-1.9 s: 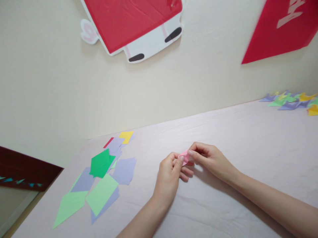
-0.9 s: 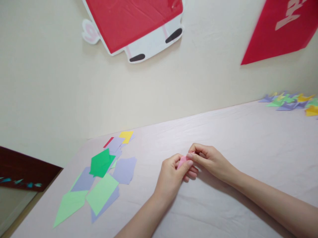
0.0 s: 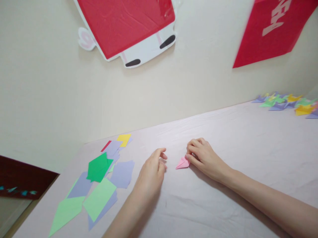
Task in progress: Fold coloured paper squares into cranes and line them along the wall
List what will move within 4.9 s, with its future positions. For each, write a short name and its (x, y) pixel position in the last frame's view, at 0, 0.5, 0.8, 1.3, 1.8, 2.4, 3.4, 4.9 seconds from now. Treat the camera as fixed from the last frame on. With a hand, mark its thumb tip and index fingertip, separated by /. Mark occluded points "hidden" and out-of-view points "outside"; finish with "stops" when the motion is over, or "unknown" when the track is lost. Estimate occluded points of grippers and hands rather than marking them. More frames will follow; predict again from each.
left hand: (165, 164)/(170, 152) (195, 187)/(190, 167) (193, 189)/(190, 168) (179, 188)/(172, 172) (195, 183)/(192, 167) (187, 168)/(185, 163) (185, 165)/(186, 171) (186, 160)/(188, 164)
right hand: (186, 154)/(189, 160) (186, 157)/(183, 148) (192, 154)/(182, 147) (191, 154)/(183, 147) (199, 149)/(189, 143) (190, 163)/(190, 166) (187, 162)/(191, 169) (186, 157)/(187, 161)

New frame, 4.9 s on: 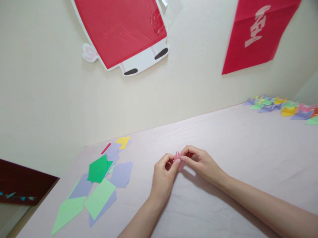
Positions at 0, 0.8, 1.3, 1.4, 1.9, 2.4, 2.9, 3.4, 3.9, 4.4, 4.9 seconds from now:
left hand: (180, 159)/(182, 163) (180, 159)/(180, 164) (180, 159)/(180, 165) (180, 159)/(180, 165) (178, 159)/(178, 167) (174, 156)/(175, 160) (177, 157)/(178, 161) (177, 155)/(178, 161) (181, 158)/(182, 164) (176, 158)/(176, 164) (180, 157)/(181, 163)
right hand: (179, 156)/(181, 160) (181, 157)/(182, 160) (180, 158)/(182, 160) (180, 158)/(182, 160) (177, 160)/(181, 165) (180, 161)/(181, 165) (177, 159)/(182, 167) (178, 158)/(182, 166) (179, 156)/(186, 165) (179, 157)/(182, 163) (179, 157)/(181, 161)

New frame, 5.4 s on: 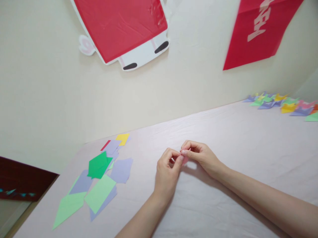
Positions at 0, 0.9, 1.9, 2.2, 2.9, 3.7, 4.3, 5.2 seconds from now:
pink origami crane: (184, 157) (178, 153) (183, 153) (186, 155) (180, 153) (182, 153) stops
left hand: (184, 154)/(184, 161) (181, 154)/(180, 160) (180, 155)/(178, 156) (183, 159)/(183, 160) (178, 153)/(178, 154) (178, 152)/(178, 157) (181, 154)/(179, 157) (180, 153)/(180, 157)
right hand: (181, 152)/(184, 156) (179, 151)/(184, 156) (181, 149)/(183, 153) (184, 145)/(186, 149) (179, 151)/(181, 154) (179, 153)/(178, 156) (182, 153)/(180, 157) (179, 152)/(181, 154)

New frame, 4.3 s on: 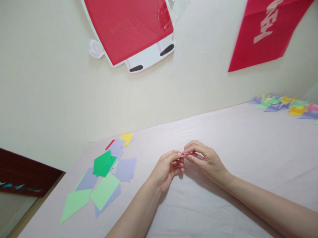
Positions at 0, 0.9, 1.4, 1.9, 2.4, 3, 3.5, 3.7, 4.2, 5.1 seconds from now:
pink origami crane: (187, 155) (187, 154) (191, 157) (183, 155) (180, 154) (183, 154) (181, 149) (182, 150) (182, 153) (184, 158)
left hand: (185, 155)/(183, 158) (184, 154)/(184, 158) (188, 157)/(187, 159) (182, 152)/(181, 158) (178, 151)/(178, 158) (183, 153)/(181, 159) (182, 152)/(180, 153) (182, 153)/(180, 155) (182, 156)/(173, 151) (190, 162)/(185, 169)
right hand: (186, 154)/(183, 158) (183, 153)/(185, 155) (183, 150)/(187, 157) (185, 151)/(189, 151) (183, 155)/(182, 156) (184, 152)/(188, 145) (182, 152)/(184, 153) (182, 152)/(187, 153) (181, 154)/(180, 149) (183, 156)/(186, 160)

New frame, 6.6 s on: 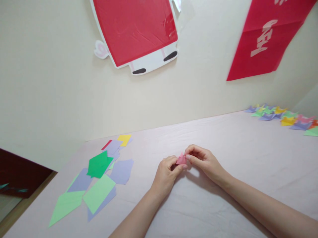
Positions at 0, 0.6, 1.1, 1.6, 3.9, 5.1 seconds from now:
pink origami crane: (182, 160) (179, 156) (186, 156) (282, 123) (296, 116) (273, 120)
left hand: (187, 164)/(184, 172) (182, 158)/(182, 162) (183, 164)/(186, 161) (181, 162)/(185, 163) (220, 209)/(236, 225) unknown
right hand: (185, 156)/(186, 158) (185, 158)/(182, 161) (189, 152)/(191, 158) (285, 121)/(290, 127) (180, 171)/(177, 170) (275, 126)/(269, 125)

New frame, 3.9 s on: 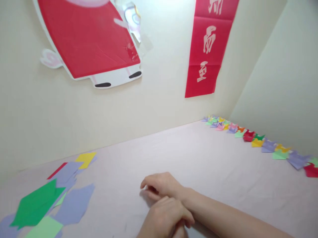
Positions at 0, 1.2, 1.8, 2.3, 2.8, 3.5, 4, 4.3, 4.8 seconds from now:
lavender paper square: (67, 171) (67, 171) (67, 171) (67, 171) (67, 171) (67, 171) (69, 171) (69, 170) (123, 169)
right hand: (148, 187)/(145, 186) (219, 132)/(216, 131) (218, 132)/(215, 132) (223, 128)/(220, 127) (153, 178)/(150, 182) (151, 180)/(149, 186) (152, 180)/(149, 185) (152, 178)/(150, 183) (155, 174)/(148, 167)

